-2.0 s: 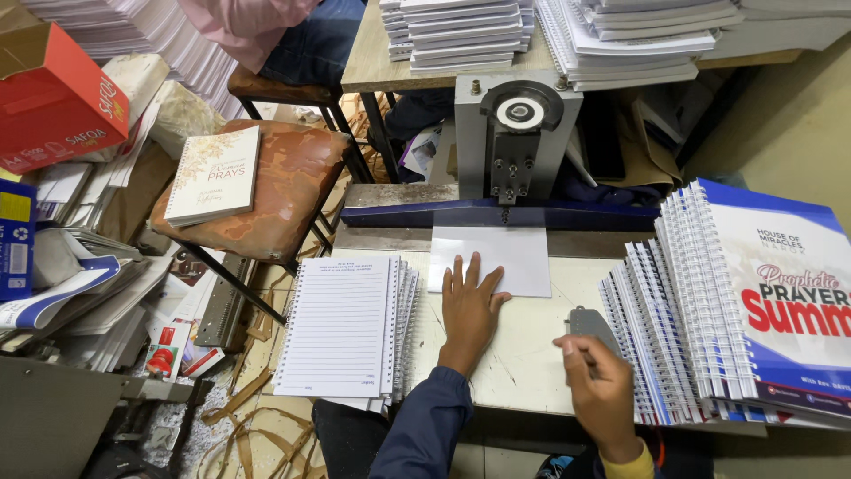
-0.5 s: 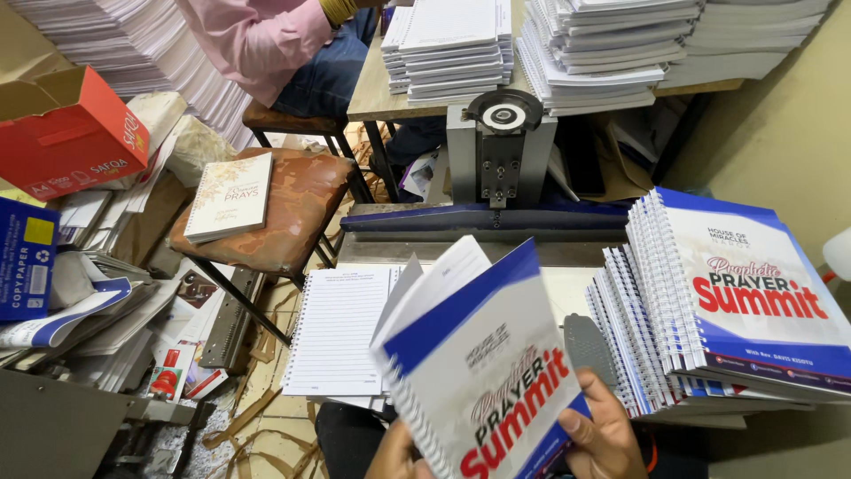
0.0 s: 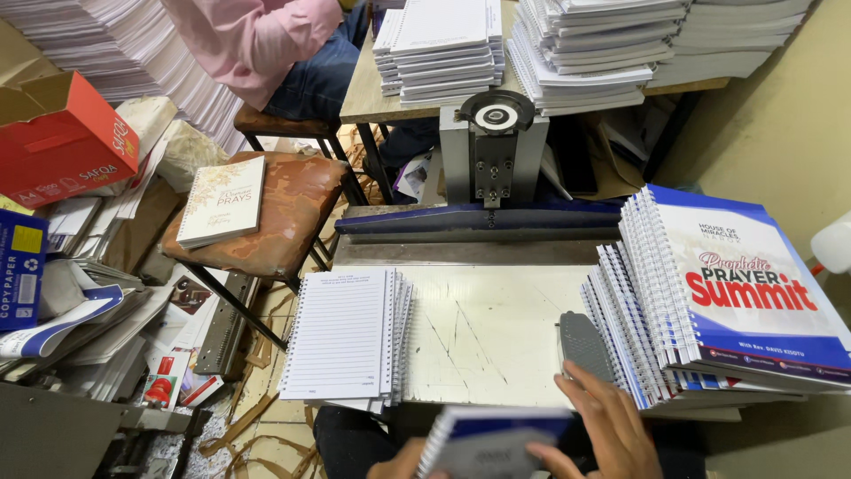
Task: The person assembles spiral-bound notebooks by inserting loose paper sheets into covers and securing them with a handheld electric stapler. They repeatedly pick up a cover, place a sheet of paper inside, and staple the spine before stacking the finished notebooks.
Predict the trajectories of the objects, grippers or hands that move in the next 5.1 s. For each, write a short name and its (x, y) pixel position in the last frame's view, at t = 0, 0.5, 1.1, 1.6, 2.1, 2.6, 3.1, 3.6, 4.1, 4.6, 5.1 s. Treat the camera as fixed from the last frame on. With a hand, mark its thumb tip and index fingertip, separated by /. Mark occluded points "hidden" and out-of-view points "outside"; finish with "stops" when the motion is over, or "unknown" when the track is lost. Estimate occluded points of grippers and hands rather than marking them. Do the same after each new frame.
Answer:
spiral-bound Prayer Summit notebook: (495, 446) (739, 272) (730, 308) (754, 290) (738, 288) stops
spiral-bound Prayer Summit notebook: (336, 333) (336, 333) (336, 333) (338, 329) (328, 335) (470, 341) (476, 263) (479, 259) (479, 260) (480, 261) (487, 298)
left hand: (433, 466)/(428, 436) (417, 397)/(365, 332) (399, 399)/(367, 352) (379, 398)/(363, 355) (278, 368)/(298, 374) (477, 429)/(463, 403) (494, 308)/(483, 285) (496, 303)/(484, 280) (496, 304)/(483, 281) (496, 302)/(483, 280) (510, 340)/(488, 329)
right hand: (529, 468)/(550, 396) (841, 386)/(815, 317) (808, 388)/(754, 372) outside/(763, 408) (556, 438)/(542, 446) (496, 297)/(487, 282) (493, 277)/(494, 266) (547, 326)/(541, 328) (557, 321)/(543, 325) (553, 330)/(547, 328) (520, 423)/(505, 433)

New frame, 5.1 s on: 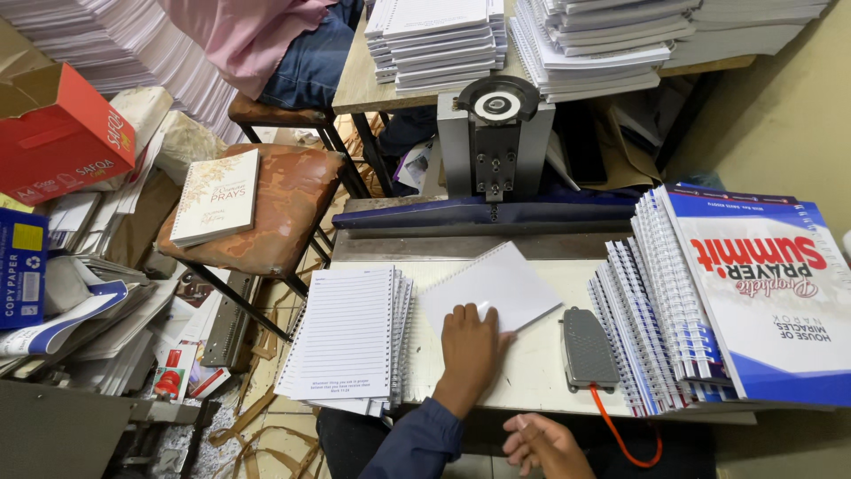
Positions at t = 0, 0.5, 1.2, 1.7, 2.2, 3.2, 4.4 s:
spiral-bound Prayer Summit notebook: (489, 298) (487, 335) (450, 329) (451, 330) (456, 334) (472, 366) (740, 301)
left hand: (514, 340)/(491, 328) (447, 313)/(446, 337) (438, 331)/(440, 332) (441, 341)/(442, 332) (385, 335)/(407, 338) (419, 441)/(436, 390) (396, 393)/(375, 363)
right hand: (523, 425)/(508, 435) (516, 397)/(514, 383) (437, 355)/(436, 331) (443, 355)/(440, 332) (488, 363)/(502, 323) outside/(515, 412) (733, 416)/(653, 443)

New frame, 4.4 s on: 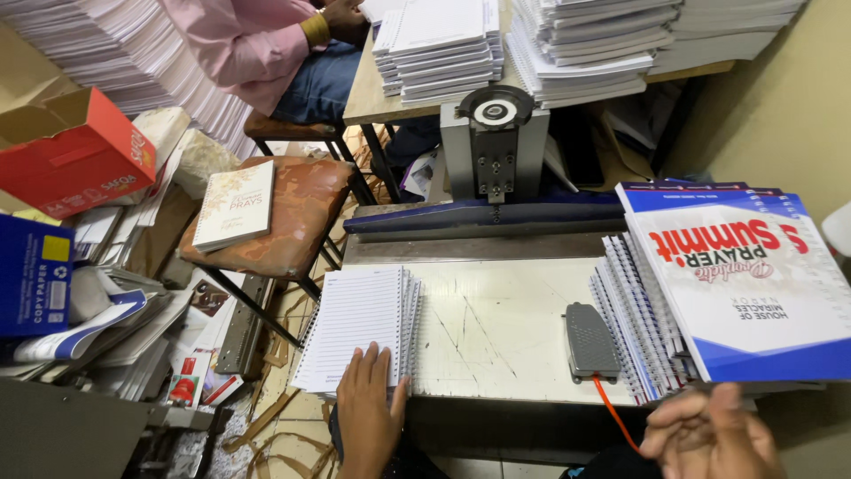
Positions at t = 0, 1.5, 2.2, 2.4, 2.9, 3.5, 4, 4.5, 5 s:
spiral-bound Prayer Summit notebook: (351, 326) (489, 267) (489, 263) (490, 263) (495, 299) (466, 295) (384, 378) (465, 386) (522, 380)
left hand: (408, 386)/(387, 357) (512, 301)/(498, 279) (510, 300)/(497, 278) (510, 299)/(497, 277) (536, 326)/(502, 324) (426, 274)/(426, 313) (310, 378)/(326, 406) (339, 384)/(367, 364) (545, 434)/(512, 365)
right hand: (728, 395)/(655, 426) (540, 302)/(539, 298) (559, 325)/(557, 327) (561, 325)/(557, 327) (569, 370)/(554, 374) (527, 356)/(532, 340) (478, 407)/(444, 395) (557, 392)/(553, 369) (539, 400)/(527, 376)

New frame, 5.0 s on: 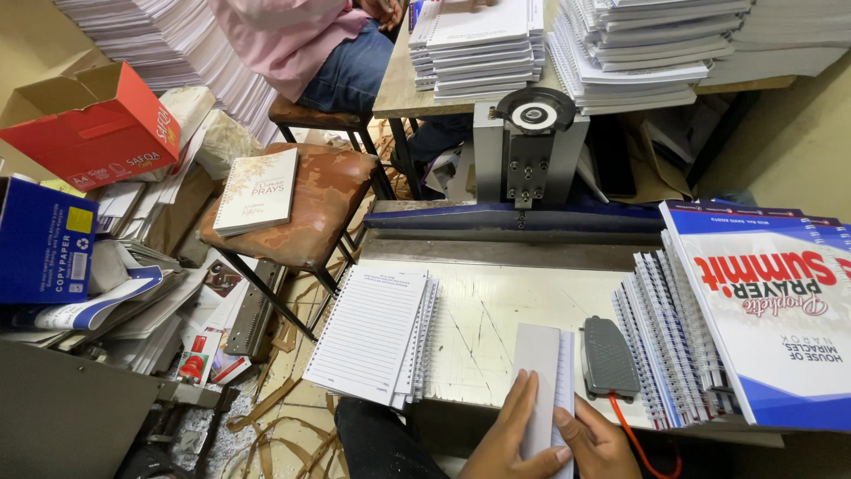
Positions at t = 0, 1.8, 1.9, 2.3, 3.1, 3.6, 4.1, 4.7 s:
spiral-bound Prayer Summit notebook: (543, 397) (830, 304) (816, 303) (770, 309) stops
spiral-bound notebook with white outer page: (368, 331) (368, 331) (368, 331) (366, 334) (355, 308) (497, 323) (508, 260) (515, 244)
left hand: (567, 457)/(532, 380) (428, 394)/(397, 343) (435, 400)/(399, 346) (419, 410)/(397, 358) (334, 378)/(343, 388) (530, 398)/(518, 371) (518, 310)/(508, 289) (521, 307)/(514, 285)
right hand: (559, 418)/(545, 391) outside/(783, 465) outside/(778, 459) (839, 451)/outside (538, 426)/(512, 439) (512, 274)/(491, 265) (533, 293)/(531, 285) (582, 333)/(576, 328)

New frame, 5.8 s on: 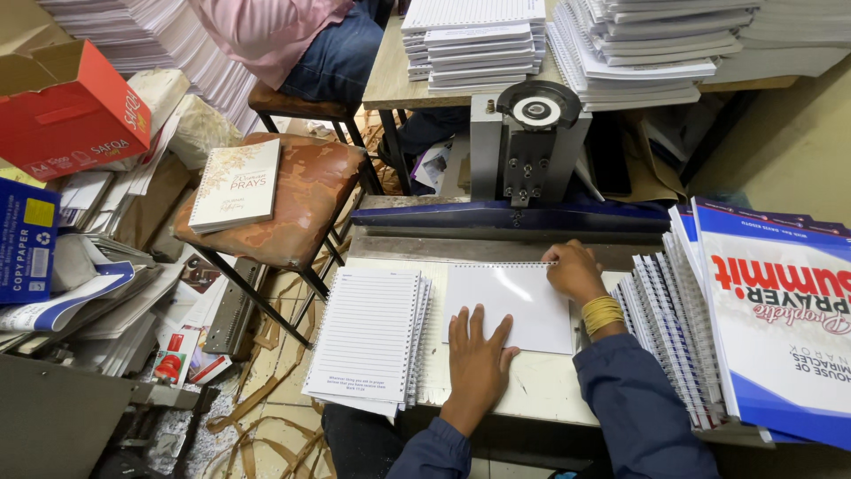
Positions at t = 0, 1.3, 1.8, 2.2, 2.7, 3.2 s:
spiral-bound notebook with white outer page: (509, 307) (492, 268) (522, 355) (510, 379) (533, 420) (538, 411)
left hand: (514, 354)/(509, 325) (496, 312)/(492, 288) (483, 327)/(465, 309) (470, 352)/(472, 359) (481, 383)/(484, 386) (559, 450)/(540, 402)
right hand: (556, 275)/(541, 272) (574, 340)/(564, 340) (531, 425)/(522, 446) (533, 439)/(522, 415) (576, 422)/(562, 394) (559, 429)/(553, 394)

